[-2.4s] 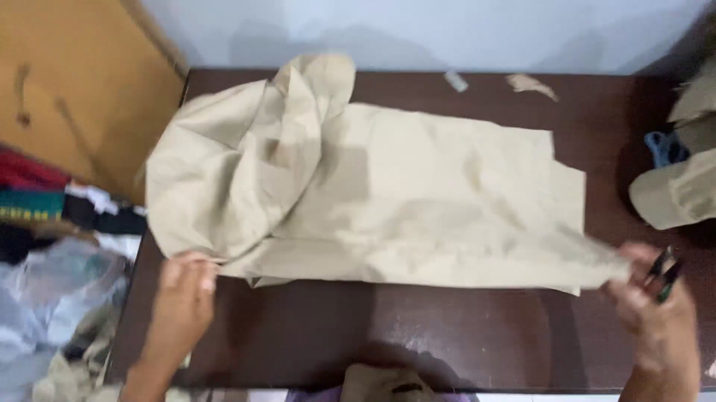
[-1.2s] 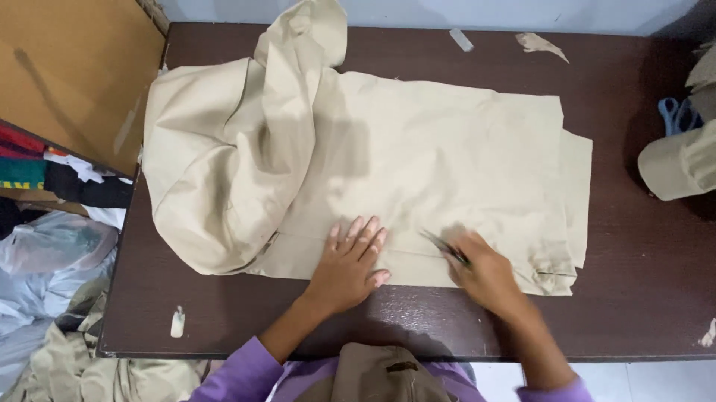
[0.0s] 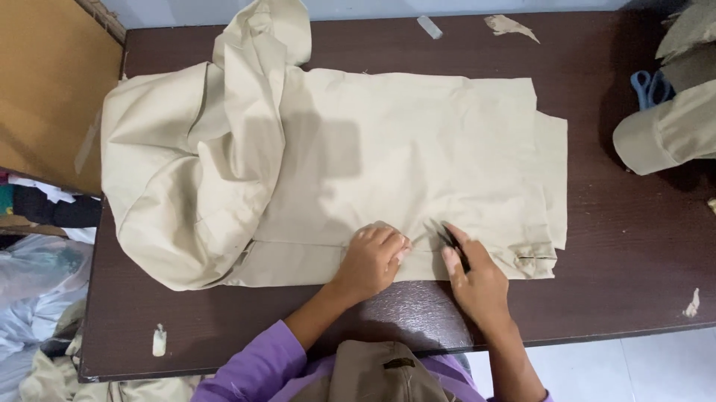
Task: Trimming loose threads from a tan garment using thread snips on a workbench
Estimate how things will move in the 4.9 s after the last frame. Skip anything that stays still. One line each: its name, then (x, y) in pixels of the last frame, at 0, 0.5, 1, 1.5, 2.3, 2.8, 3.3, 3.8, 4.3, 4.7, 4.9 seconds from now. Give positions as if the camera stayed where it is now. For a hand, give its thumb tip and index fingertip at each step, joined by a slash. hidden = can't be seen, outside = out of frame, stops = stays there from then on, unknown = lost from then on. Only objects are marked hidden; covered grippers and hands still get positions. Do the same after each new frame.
tan long-sleeved shirt: (330, 179) (331, 177) (332, 177) (332, 177) (332, 177) (354, 177) (343, 179) (343, 174) (361, 176) (349, 184) (348, 189)
black thread snips: (452, 243) (429, 261) (444, 257) (435, 215) (457, 201) (456, 200) (456, 200) (454, 200) (457, 201) (530, 190) (525, 177)
left hand: (401, 252)/(403, 248) (408, 256)/(407, 253) (412, 312)/(410, 312) (364, 268)/(358, 249) (372, 291)/(367, 298) (350, 243)/(357, 246) (351, 294)/(348, 296) (167, 214)/(167, 194) (262, 105)/(265, 102) (353, 249)/(359, 222) (318, 246)/(313, 213)
right hand: (443, 252)/(449, 231) (435, 268)/(431, 250) (451, 266)/(448, 247) (425, 217)/(435, 196) (451, 204)/(453, 185) (452, 205)/(455, 185) (449, 204)/(454, 184) (449, 204)/(454, 186) (451, 205)/(458, 186) (519, 189)/(508, 180) (517, 175)/(506, 181)

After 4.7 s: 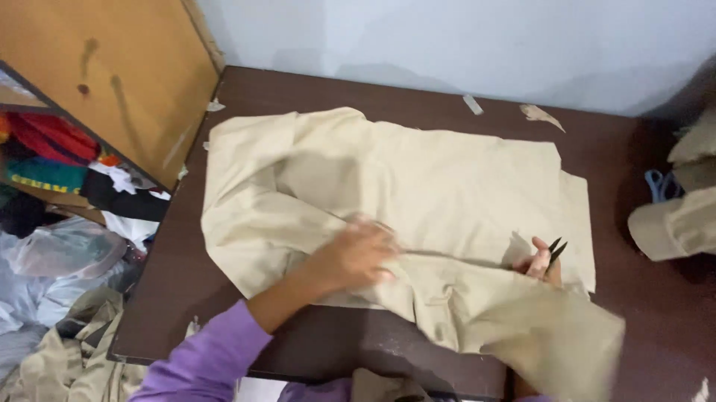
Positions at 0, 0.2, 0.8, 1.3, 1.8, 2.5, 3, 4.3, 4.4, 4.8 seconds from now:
black thread snips: (554, 252) (548, 242) (648, 303) (640, 302) (545, 288) (491, 293) (450, 253) (499, 294) (497, 296) (490, 300)
left hand: (392, 276)/(399, 253) (360, 268)/(358, 238) (354, 267)/(347, 262) (332, 261)/(339, 250) (317, 181)/(321, 156) (427, 238)/(423, 213) (423, 238)/(419, 208) (408, 260)/(410, 243) (409, 262)/(416, 251) (384, 264)/(403, 257)
right hand: (545, 250)/(534, 241) (542, 239)/(530, 243) (628, 296)/(609, 297) (609, 309)/(610, 279) (526, 283)/(517, 268) (470, 289)/(475, 275) (443, 263)/(446, 259) (469, 284)/(483, 312) (469, 287)/(479, 311) (465, 291)/(466, 311)

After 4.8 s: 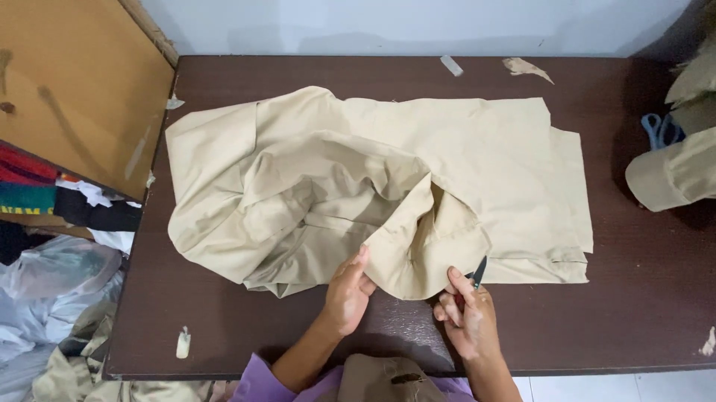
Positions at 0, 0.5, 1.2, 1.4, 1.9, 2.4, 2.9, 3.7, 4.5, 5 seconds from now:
tan long-sleeved shirt: (378, 192) (384, 196) (385, 197) (393, 194) (397, 195) (372, 210) (362, 200) (379, 194) stops
black thread snips: (478, 276) (554, 248) (429, 223) (401, 218) (459, 227) (501, 185) (534, 153) hidden (420, 244) (414, 275)
left hand: (363, 252)/(384, 241) (397, 288)/(413, 264) (260, 257)/(254, 233) (272, 266)/(262, 238) (238, 271)/(248, 257) (247, 257)/(250, 227) (240, 171)/(196, 159) (47, 200)/(54, 180) (270, 247)/(255, 216) (272, 246)/(257, 214)
right hand: (452, 269)/(454, 290) (525, 237)/(529, 250) (428, 217)/(420, 206) (402, 229)/(388, 207) (442, 235)/(439, 226) (404, 304)/(384, 306) (506, 173)/(528, 165) (643, 155)/(642, 139) (417, 254)/(416, 234) (421, 284)/(419, 273)

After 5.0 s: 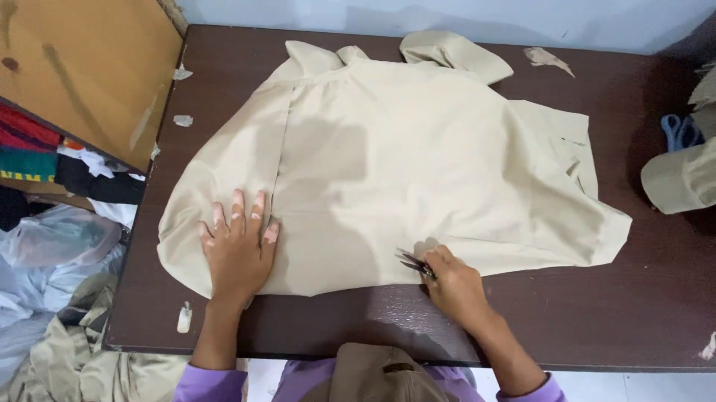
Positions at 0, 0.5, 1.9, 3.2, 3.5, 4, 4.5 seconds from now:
tan long-sleeved shirt: (386, 179) (386, 179) (389, 193) (406, 157) (413, 152) (401, 165) (398, 168)
black thread snips: (416, 265) (498, 275) (583, 189) (504, 236) (522, 241) (524, 238) (463, 216)
left hand: (275, 227)/(261, 193) (275, 231)/(260, 197) (270, 111)/(269, 106) (352, 128)/(351, 106) (360, 187)/(372, 186) (324, 275)/(341, 266) (422, 230)/(396, 185)
right hand: (423, 274)/(421, 263) (485, 277)/(480, 268) (579, 198)/(579, 202) (493, 233)/(495, 224) (513, 233)/(507, 226) (505, 233)/(493, 231) (445, 211)/(442, 205)

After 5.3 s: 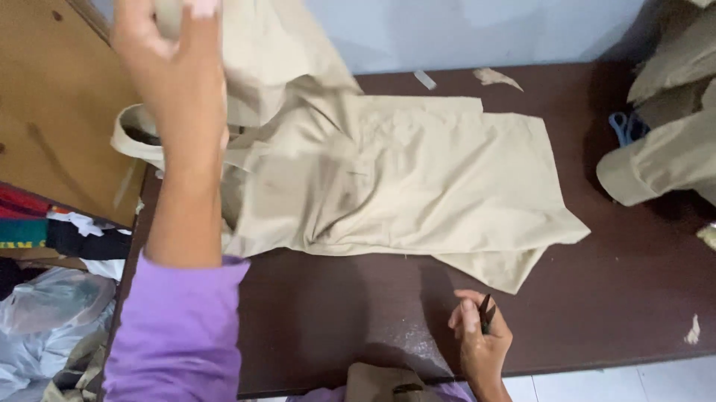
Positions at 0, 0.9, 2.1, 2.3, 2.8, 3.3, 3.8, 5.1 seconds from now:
tan long-sleeved shirt: (364, 173) (335, 187) (336, 187) (338, 186) (346, 181) (345, 183) stops
black thread snips: (484, 314) (434, 294) (403, 302) (402, 303) (414, 308) (441, 320) (415, 309) (407, 314)
left hand: (223, 9)/(203, 6) (339, 256)/(393, 258) (330, 274)/(370, 270) (334, 274)/(371, 272) (347, 277)/(377, 278) (383, 310)/(396, 321) (377, 303)/(383, 314) (375, 298)/(381, 309)
right hand: (466, 300)/(454, 294) (412, 283)/(410, 265) (396, 309)/(403, 310) (395, 307)/(404, 307) (397, 310)/(411, 306) (413, 306)/(416, 303) (393, 305)/(396, 292) (398, 320)/(406, 313)

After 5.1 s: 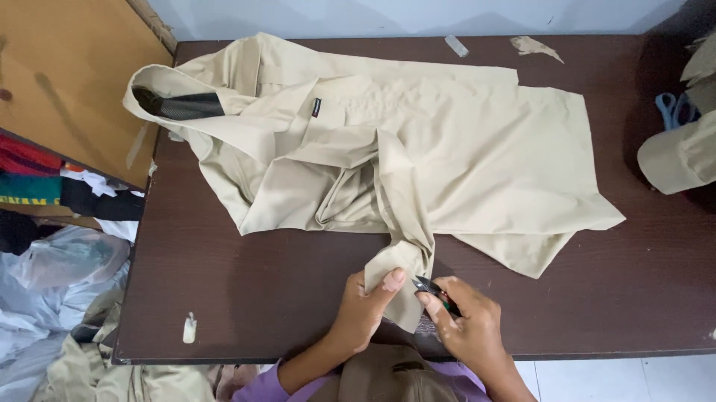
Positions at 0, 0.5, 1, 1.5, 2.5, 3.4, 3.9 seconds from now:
black thread snips: (433, 291) (430, 296) (445, 237) (489, 289) (518, 268) (503, 287) (517, 314)
left hand: (401, 273)/(405, 285) (400, 278)/(404, 291) (314, 258)/(324, 249) (323, 264)/(333, 256) (383, 286)/(390, 266) (357, 268)/(385, 256) (356, 282)/(361, 270)
right hand: (423, 297)/(431, 290) (431, 307)/(433, 292) (430, 240)/(434, 222) (468, 301)/(464, 295) (488, 263)/(487, 249) (465, 280)/(468, 279) (478, 292)/(476, 290)

